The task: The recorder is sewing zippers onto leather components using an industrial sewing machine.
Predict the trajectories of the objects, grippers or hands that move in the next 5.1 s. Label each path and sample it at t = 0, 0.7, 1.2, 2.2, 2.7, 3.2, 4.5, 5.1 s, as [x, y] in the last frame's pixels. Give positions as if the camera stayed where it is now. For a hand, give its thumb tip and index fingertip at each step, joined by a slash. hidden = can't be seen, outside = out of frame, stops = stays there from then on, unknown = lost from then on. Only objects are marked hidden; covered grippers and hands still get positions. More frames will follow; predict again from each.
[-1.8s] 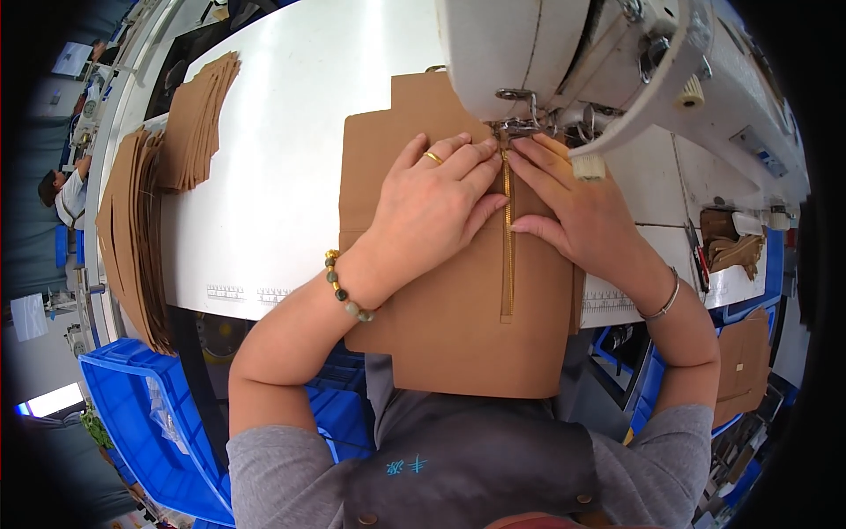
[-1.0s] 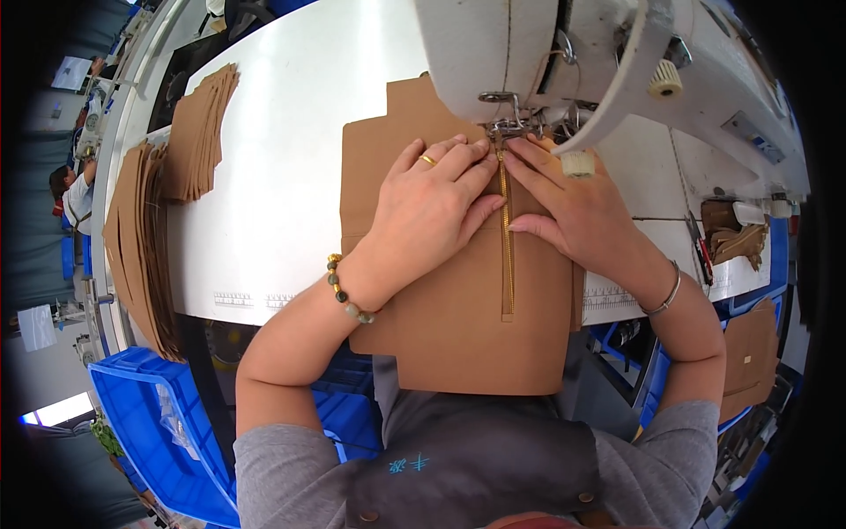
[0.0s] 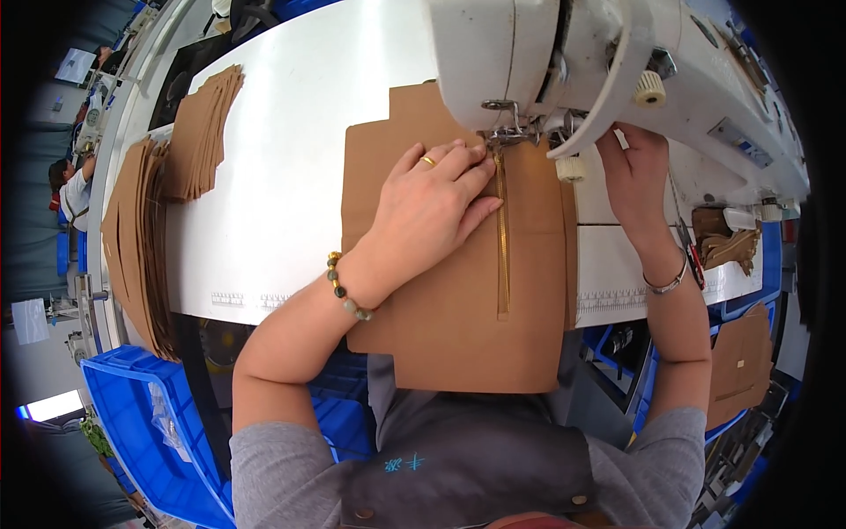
brown leather panel with gold zipper: [461, 235] [459, 238] [460, 238] [459, 227] [459, 222] [459, 217] [462, 209] [461, 209]
left hand: [492, 202]/[489, 165] [486, 218]/[496, 188] [484, 223]/[488, 182] [493, 230]/[485, 165] [493, 223]/[485, 161] [494, 218]/[482, 157] [446, 276]/[444, 298] [468, 328]/[482, 291]
right hand: [587, 121]/[578, 115] [510, 204]/[502, 177] [511, 218]/[505, 176] [509, 222]/[507, 166] [507, 215]/[505, 161] [507, 207]/[502, 154] [514, 312]/[509, 295] [516, 329]/[505, 308]

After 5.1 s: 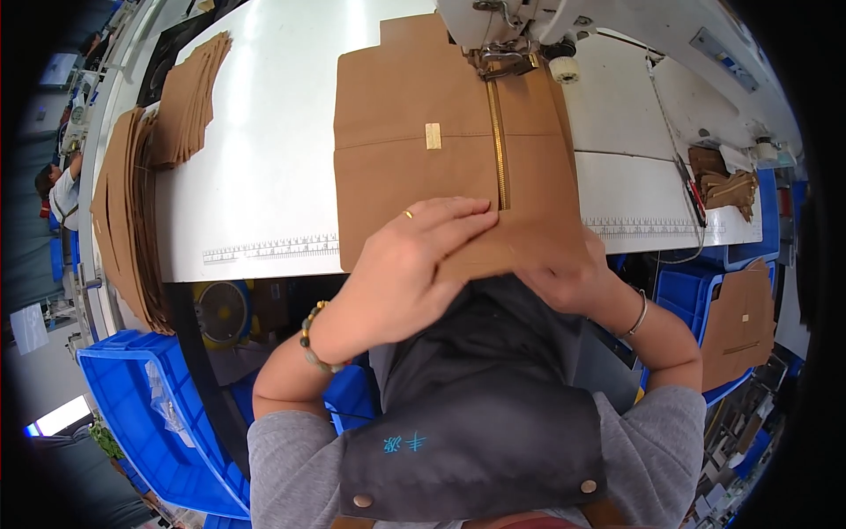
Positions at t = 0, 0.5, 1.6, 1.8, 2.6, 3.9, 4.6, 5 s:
brown leather panel with gold zipper: [457, 138] [457, 140] [460, 141] [459, 143] [454, 141] [454, 90] [441, 75] [434, 68]
left hand: [473, 256]/[484, 217] [465, 276]/[500, 226] [501, 297]/[495, 233] [485, 273]/[496, 231] [488, 233]/[486, 145] [487, 202]/[482, 141] [484, 168]/[482, 110] [489, 172]/[481, 112]
right hand: [521, 265]/[509, 241] [519, 274]/[508, 254] [552, 242]/[556, 223] [513, 259]/[511, 228] [516, 227]/[507, 154] [512, 196]/[507, 157] [509, 166]/[504, 126] [508, 159]/[506, 118]

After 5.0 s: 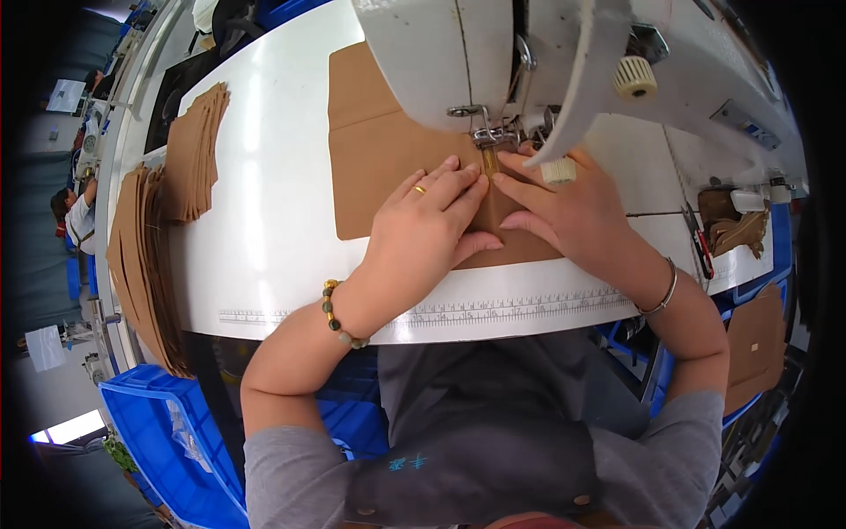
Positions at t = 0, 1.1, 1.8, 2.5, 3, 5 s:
brown leather panel with gold zipper: [430, 132] [419, 121] [418, 114] [419, 113] [423, 115] [577, 166]
left hand: [488, 241]/[480, 178] [491, 223]/[479, 161] [490, 219]/[481, 159] [490, 214]/[477, 157] [476, 194]/[462, 150] [520, 177]/[541, 142]
right hand: [508, 226]/[505, 184] [513, 201]/[503, 162] [507, 203]/[498, 157] [507, 200]/[495, 152] [500, 221]/[499, 171] unknown

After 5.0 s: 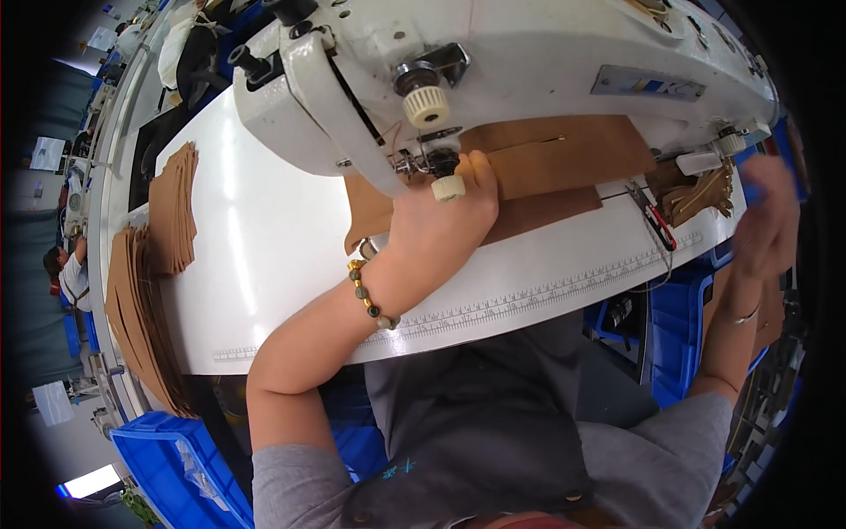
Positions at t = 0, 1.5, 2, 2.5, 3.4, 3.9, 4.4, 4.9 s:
brown leather panel with gold zipper: [509, 172] [467, 174] [440, 172] [434, 158] [432, 169] [446, 169] stops
left hand: [456, 194]/[471, 157] [385, 228]/[400, 190] [374, 229]/[370, 194] [412, 137]/[410, 108] [322, 124]/[315, 106] [431, 237]/[424, 193] [440, 227]/[429, 186] [444, 231]/[430, 187]

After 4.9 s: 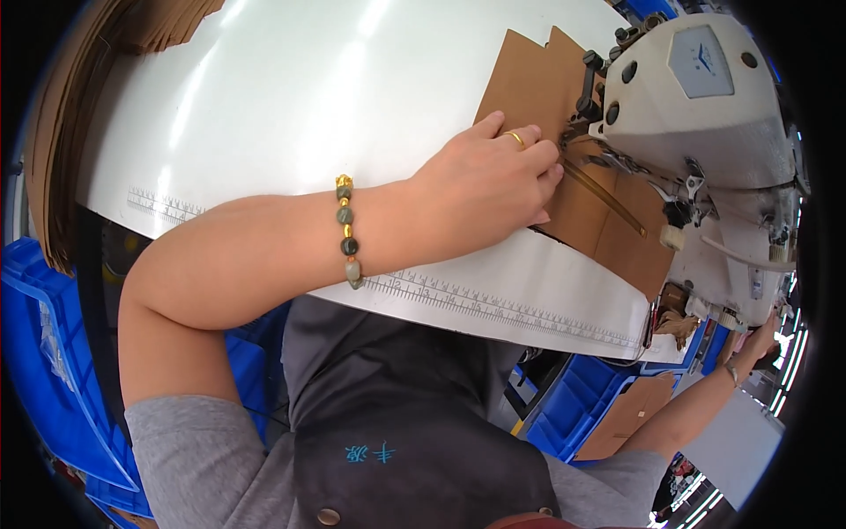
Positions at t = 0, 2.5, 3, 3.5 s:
brown leather panel with gold zipper: [578, 165] [605, 185] [609, 188] [615, 188]
left hand: [529, 215]/[550, 169] [508, 190]/[536, 145] [519, 201]/[537, 158] [523, 194]/[539, 156]

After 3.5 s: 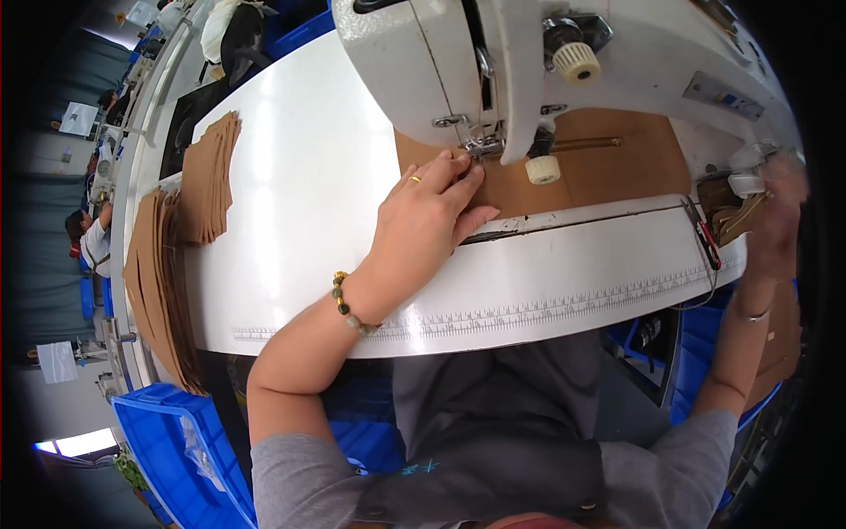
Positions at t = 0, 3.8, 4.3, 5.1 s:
brown leather panel with gold zipper: [562, 145] [562, 224] [541, 244] [540, 249]
left hand: [487, 213]/[478, 175] [537, 284]/[540, 244] [476, 242]/[470, 185] [490, 258]/[477, 185]
right hand: [757, 182]/[764, 168] [735, 203]/[725, 177] [509, 254]/[498, 192] [509, 256]/[507, 202]

